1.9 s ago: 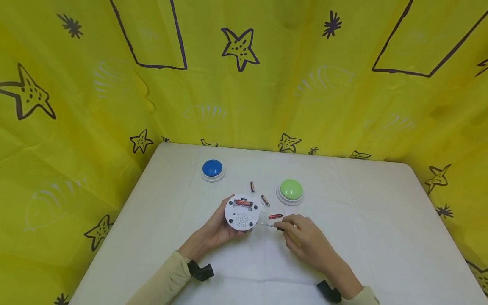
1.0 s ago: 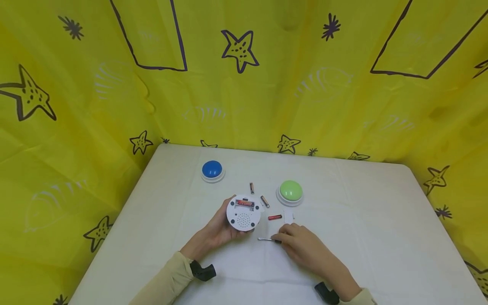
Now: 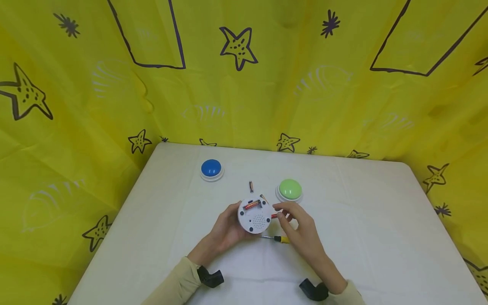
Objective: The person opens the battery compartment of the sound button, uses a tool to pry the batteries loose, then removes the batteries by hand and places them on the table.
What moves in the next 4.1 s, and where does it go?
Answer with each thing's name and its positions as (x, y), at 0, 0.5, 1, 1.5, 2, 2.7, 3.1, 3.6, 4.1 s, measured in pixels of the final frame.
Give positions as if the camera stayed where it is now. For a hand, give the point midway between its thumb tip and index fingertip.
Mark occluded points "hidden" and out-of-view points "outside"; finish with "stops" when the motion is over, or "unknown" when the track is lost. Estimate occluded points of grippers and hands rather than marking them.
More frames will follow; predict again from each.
light blue sound button: (254, 214) (260, 217) (259, 220) (258, 218) (256, 215) (244, 209) (240, 206) stops
red battery: (252, 205) (257, 209) (258, 212) (260, 213) (261, 213) (268, 207) stops
left hand: (253, 201) (256, 205) (257, 207) (257, 206) (254, 204) (241, 198) (236, 196) stops
right hand: (279, 213) (269, 210) (267, 213) (269, 213) (268, 217) (274, 209) stops

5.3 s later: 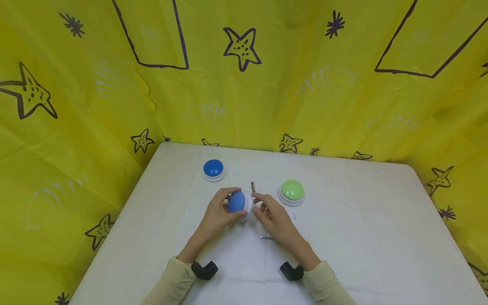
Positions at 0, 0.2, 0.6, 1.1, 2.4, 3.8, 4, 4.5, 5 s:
green sound button: (292, 192) (292, 192) (292, 192) (292, 192) (290, 191) (288, 199) (286, 202) (283, 204) (275, 205)
left hand: (247, 201) (246, 202) (247, 202) (249, 203) (286, 192) (287, 193) (286, 195) (282, 197) (274, 199)
right hand: (256, 204) (254, 204) (254, 204) (257, 204) (298, 192) (297, 193) (294, 196) (292, 198) (287, 200)

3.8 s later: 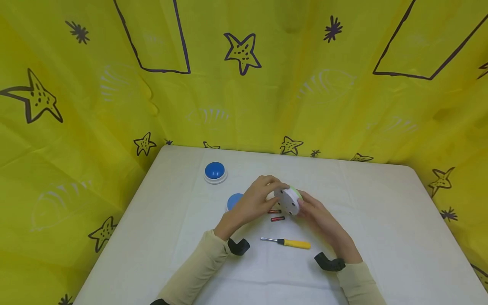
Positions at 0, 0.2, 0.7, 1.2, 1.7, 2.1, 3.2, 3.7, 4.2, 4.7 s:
green sound button: (288, 201) (287, 203) (283, 205) (275, 207) (264, 205) (255, 209) (251, 214) (252, 216) (251, 212) (248, 208)
yellow-handled screwdriver: (286, 242) (286, 242) (286, 242) (286, 242) (286, 242) (286, 242) (295, 225) (296, 215) (293, 215) (287, 234)
white battery cover: hidden hidden (275, 198) (268, 198) (261, 199) (256, 201) (259, 209) (261, 213) (259, 209) (256, 203)
left hand: (288, 194) (287, 196) (283, 198) (275, 201) (264, 199) (257, 198) (256, 203) (257, 205) (253, 201) (248, 197)
right hand: (298, 195) (294, 198) (293, 199) (287, 202) (281, 210) (282, 235) (298, 229) (300, 219) (298, 220) (293, 236)

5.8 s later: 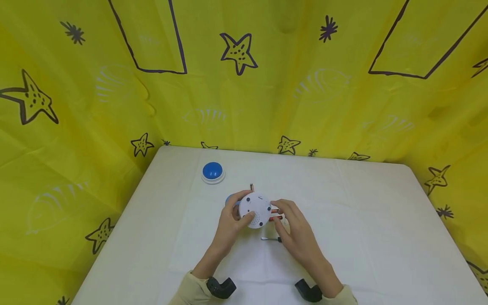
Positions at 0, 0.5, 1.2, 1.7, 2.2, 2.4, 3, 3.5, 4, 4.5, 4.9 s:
white battery cover: (259, 202) (263, 203) (266, 207) (267, 209) (266, 210) (267, 211) (277, 208) (296, 202) (298, 206) (304, 208) (305, 209)
left hand: (257, 203) (263, 206) (266, 211) (268, 211) (267, 210) (267, 210) (264, 206) (259, 206) (258, 207) stops
right hand: (276, 213) (272, 207) (271, 211) (274, 212) (276, 214) (276, 212) (283, 209) (299, 204) (306, 204) (311, 206) (311, 207)

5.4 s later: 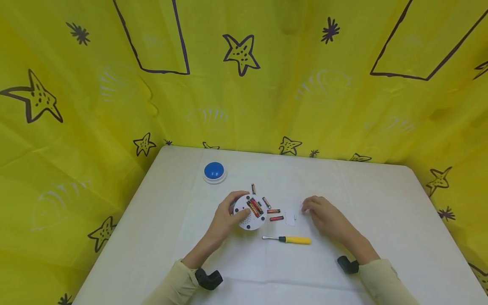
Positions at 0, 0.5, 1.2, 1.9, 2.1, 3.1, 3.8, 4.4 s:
green sound button: (249, 213) (249, 213) (248, 205) (249, 203) (249, 203) (247, 198) (248, 199) (250, 201)
yellow-handled screwdriver: (287, 240) (287, 240) (289, 239) (289, 221) (288, 219) (279, 216) (278, 216) (281, 220)
red battery: (256, 206) (256, 207) (255, 201) (256, 198) (257, 198) (254, 192) (255, 192) (257, 196)
left hand: (253, 202) (253, 202) (253, 194) (255, 193) (255, 193) (251, 188) (250, 190) (251, 193)
right hand: (310, 214) (301, 232) (291, 243) (292, 226) (291, 224) (285, 218) (284, 220) (286, 223)

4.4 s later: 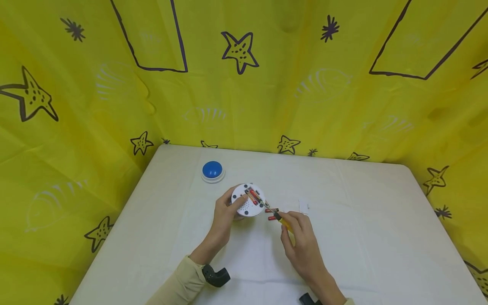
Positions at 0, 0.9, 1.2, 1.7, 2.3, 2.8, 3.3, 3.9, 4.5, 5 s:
green sound button: (249, 200) (251, 205) (250, 205) (251, 208) (254, 211) (258, 214) (261, 216) stops
yellow-handled screwdriver: (281, 219) (287, 225) (289, 230) (289, 236) (288, 240) (278, 244) stops
red battery: (255, 196) (258, 200) (258, 201) (260, 203) (262, 209) (266, 212) (269, 216) stops
left hand: (249, 192) (252, 196) (252, 196) (254, 198) (259, 202) (262, 204) (268, 208) stops
right hand: (285, 222) (289, 226) (292, 232) (293, 237) (293, 238) (283, 227) (273, 224) (273, 226) (273, 230) (275, 226)

